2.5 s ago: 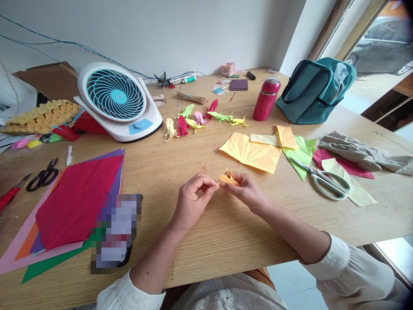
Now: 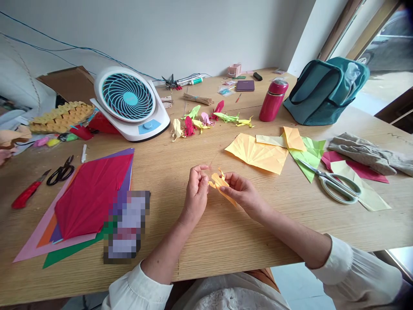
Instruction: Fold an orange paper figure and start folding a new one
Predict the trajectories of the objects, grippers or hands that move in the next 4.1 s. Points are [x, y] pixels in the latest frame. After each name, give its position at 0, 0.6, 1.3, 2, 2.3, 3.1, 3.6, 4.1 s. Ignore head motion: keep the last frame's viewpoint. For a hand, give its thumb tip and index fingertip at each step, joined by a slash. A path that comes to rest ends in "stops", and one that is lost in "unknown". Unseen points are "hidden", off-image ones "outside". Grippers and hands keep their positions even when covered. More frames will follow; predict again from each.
orange folded paper figure: [220, 183] [224, 184] [222, 181] [221, 178] [221, 178] [219, 174] [225, 174] [219, 175]
left hand: [207, 175]/[209, 170] [221, 180]/[217, 187] [222, 182]/[219, 184] [223, 184]/[219, 185] [224, 185]/[220, 189] [223, 186]/[219, 193] [226, 184]/[226, 188] [229, 184]/[222, 192]
right hand: [219, 186]/[220, 182] [220, 185]/[223, 177] [221, 181]/[225, 187] [222, 181]/[225, 186] [222, 181]/[225, 185] [230, 176]/[217, 183] [224, 180]/[229, 187] [222, 181]/[223, 187]

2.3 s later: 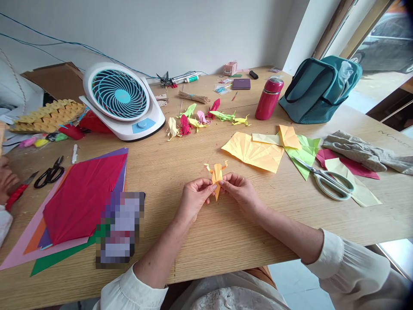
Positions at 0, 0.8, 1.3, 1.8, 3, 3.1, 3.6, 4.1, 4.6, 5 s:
orange folded paper figure: [217, 177] [215, 174] [221, 174] [216, 174] [204, 172] [208, 172] [192, 168] [202, 172] [200, 169] [198, 163]
white-handled scissors: [323, 177] [323, 177] [323, 177] [323, 177] [323, 177] [323, 177] [323, 177] [320, 177] [339, 180] [234, 169]
left hand: [221, 184]/[216, 188] [219, 186]/[215, 193] [222, 183]/[223, 188] [225, 184]/[218, 191] [215, 179]/[208, 186] [219, 182]/[211, 188] [209, 175]/[198, 181] [214, 181]/[208, 184] [210, 177]/[205, 184] [206, 170]/[204, 177]
right hand: [218, 180]/[221, 185] [227, 176]/[213, 182] [220, 179]/[226, 186] [218, 181]/[220, 186] [212, 191]/[218, 195] [213, 189]/[219, 194] [257, 186]/[254, 188] [321, 184]/[326, 180] [338, 193]/[341, 187] [228, 176]/[231, 183]

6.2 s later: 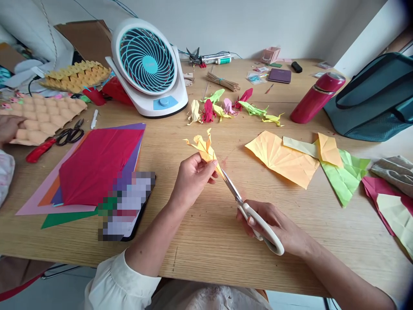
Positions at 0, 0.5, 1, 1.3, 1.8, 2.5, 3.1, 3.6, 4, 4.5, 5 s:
orange folded paper figure: [206, 152] [207, 152] [206, 152] [206, 152] [206, 152] [207, 154] [209, 154] [211, 154] [213, 156] stops
left hand: [220, 160]/[216, 166] [220, 162]/[216, 167] [220, 161]/[215, 167] [220, 161]/[216, 167] [221, 161]/[216, 166] [219, 160]/[214, 169] [218, 159]/[216, 170] [214, 157]/[212, 173] [216, 160]/[216, 175] stops

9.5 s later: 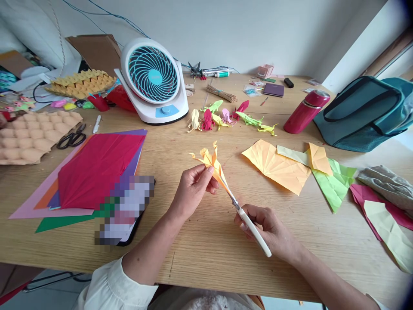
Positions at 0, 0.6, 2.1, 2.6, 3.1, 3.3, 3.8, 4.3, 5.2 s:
orange folded paper figure: [212, 163] [215, 165] [217, 169] [226, 178] [229, 184] [229, 185] [227, 181] stops
white-handled scissors: [242, 214] [243, 212] hidden [357, 233] stops
left hand: [216, 167]/[215, 183] [219, 169]/[218, 184] [215, 170]/[219, 184] [224, 182]/[222, 195] [235, 192]/[228, 191] [235, 192]/[228, 192] [233, 187]/[227, 188] [232, 187]/[229, 189] [231, 185]/[223, 187]

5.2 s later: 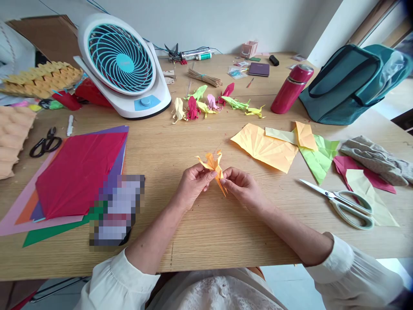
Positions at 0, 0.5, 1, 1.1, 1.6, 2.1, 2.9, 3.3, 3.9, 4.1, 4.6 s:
left hand: [220, 172]/[214, 176] [221, 173]/[216, 177] [221, 173]/[216, 176] [221, 172]/[216, 176] [224, 174]/[215, 179] [226, 178]/[218, 181] [226, 175]/[217, 183] [226, 176]/[219, 182] stops
right hand: [219, 179]/[223, 182] [220, 178]/[224, 184] [221, 178]/[224, 181] [221, 178]/[224, 181] [225, 178]/[224, 178] [228, 182]/[221, 180] [230, 185]/[220, 188] [229, 185]/[221, 184] [228, 182]/[224, 182] [223, 179]/[227, 182] [224, 176]/[230, 177]

